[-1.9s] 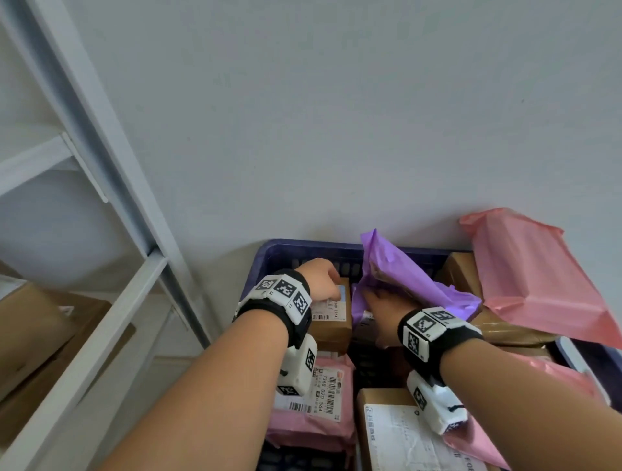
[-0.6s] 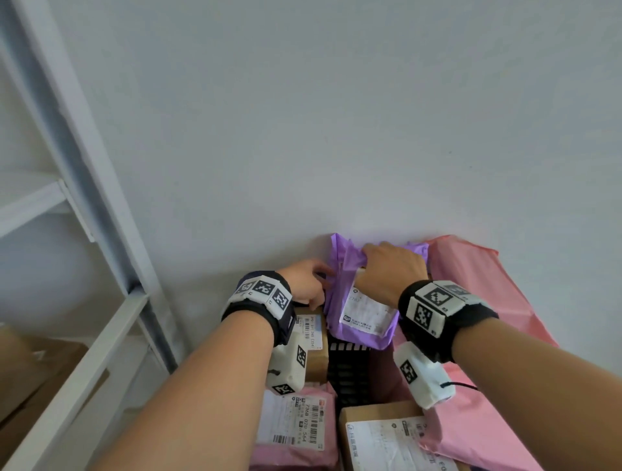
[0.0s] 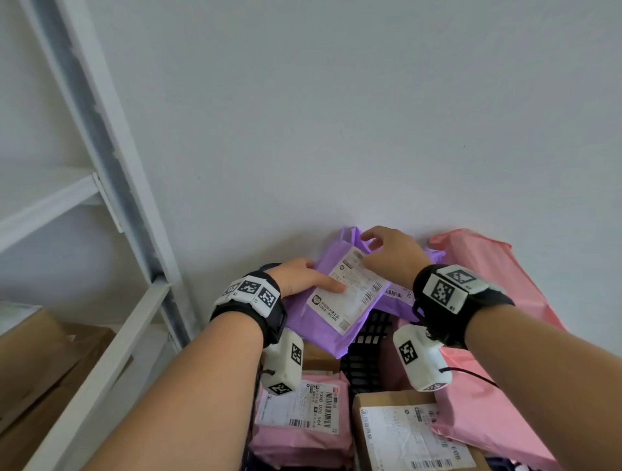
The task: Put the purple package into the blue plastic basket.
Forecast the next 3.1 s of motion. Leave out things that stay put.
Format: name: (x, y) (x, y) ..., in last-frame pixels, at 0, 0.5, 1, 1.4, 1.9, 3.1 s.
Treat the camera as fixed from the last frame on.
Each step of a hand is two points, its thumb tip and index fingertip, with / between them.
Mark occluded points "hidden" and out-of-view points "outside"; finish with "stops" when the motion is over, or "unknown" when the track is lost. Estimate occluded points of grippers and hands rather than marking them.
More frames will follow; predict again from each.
small purple package: (338, 296) (321, 291) (383, 315) (372, 344) (362, 360) (361, 361)
larger purple package: (400, 296) (400, 296) (400, 296) (400, 296) (400, 296) (366, 224)
left hand: (346, 294)/(335, 283) (312, 288)/(313, 286) (348, 317)/(353, 302) (330, 325)/(334, 302) (319, 335)/(330, 300) (354, 251)/(344, 258)
right hand: (367, 258)/(359, 242) (361, 312)/(346, 300) (372, 299)/(371, 288) (386, 315)/(386, 314) (360, 367)/(357, 330) (369, 392)/(360, 378)

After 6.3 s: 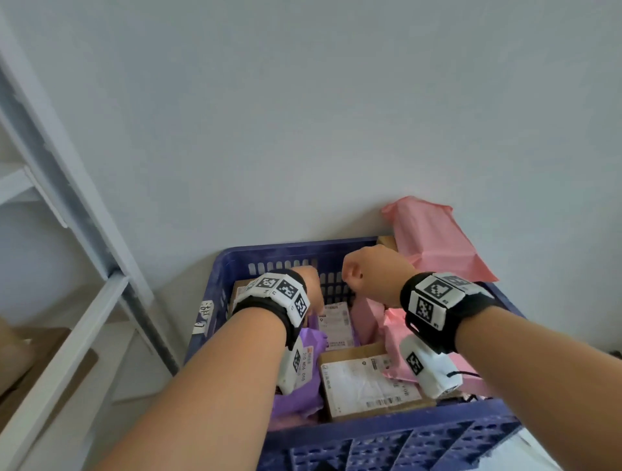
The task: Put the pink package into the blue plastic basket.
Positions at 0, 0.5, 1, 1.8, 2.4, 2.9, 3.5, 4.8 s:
small pink package: (367, 319) (363, 325) (362, 329) (348, 315) (332, 279) (338, 313) (337, 335) hidden
flat pink package: (408, 350) (416, 357) (423, 364) (414, 369) (426, 381) (426, 381) (426, 381) (407, 362)
left hand: (317, 313)/(311, 312) (376, 300)/(373, 295) (370, 307)/(365, 304) (345, 277)/(336, 265) (321, 249)/(318, 238) (294, 301)/(294, 277) (291, 303)/(294, 279) (379, 331)/(385, 328)

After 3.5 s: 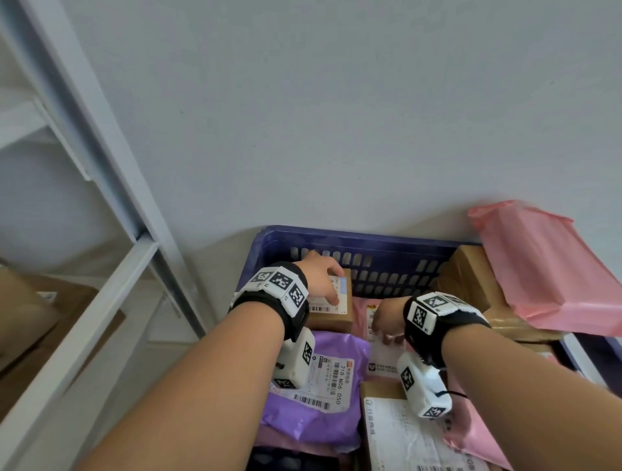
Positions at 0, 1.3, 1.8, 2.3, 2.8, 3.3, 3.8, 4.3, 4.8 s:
small pink package: (379, 342) hidden (446, 403) (446, 403) hidden hidden hidden hidden hidden
flat pink package: (476, 427) (469, 406) (432, 316) (406, 293) (390, 312) (383, 332) (421, 356) stops
thick pink package: (549, 270) (549, 270) (549, 270) (549, 270) (549, 270) (549, 270) (549, 270) (549, 270) (533, 256)
left hand: (336, 304)/(341, 272) (443, 366)/(449, 362) (379, 276)/(402, 272) (384, 290)/(384, 281) (336, 286)/(336, 274) (326, 307)/(325, 287) (349, 292)/(341, 286) (404, 269)/(394, 266) (435, 275)/(445, 279)
right hand: (385, 335)/(377, 328) (485, 397)/(504, 387) (449, 388)/(417, 301) (418, 278)/(414, 258) (403, 312)/(426, 275) (397, 357)/(404, 347) (407, 305)/(409, 315) (489, 248)/(470, 253) (531, 289)/(552, 253)

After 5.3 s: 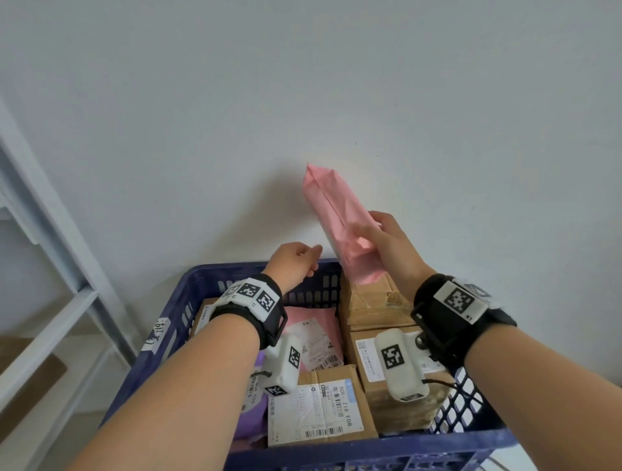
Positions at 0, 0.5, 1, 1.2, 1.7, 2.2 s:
thick pink package: (342, 223) (310, 238) (307, 282) (308, 308) (311, 328) (306, 336)
left hand: (321, 245)/(319, 260) (299, 224)/(309, 235) (293, 272)/(296, 271) (287, 302)/(289, 301) (294, 325)/(288, 321) (284, 355)/(289, 341)
right hand: (353, 225)/(360, 217) (337, 247)/(317, 245) (323, 272)/(327, 265) (327, 292)/(323, 263) (310, 344)/(310, 303) (302, 352)/(296, 320)

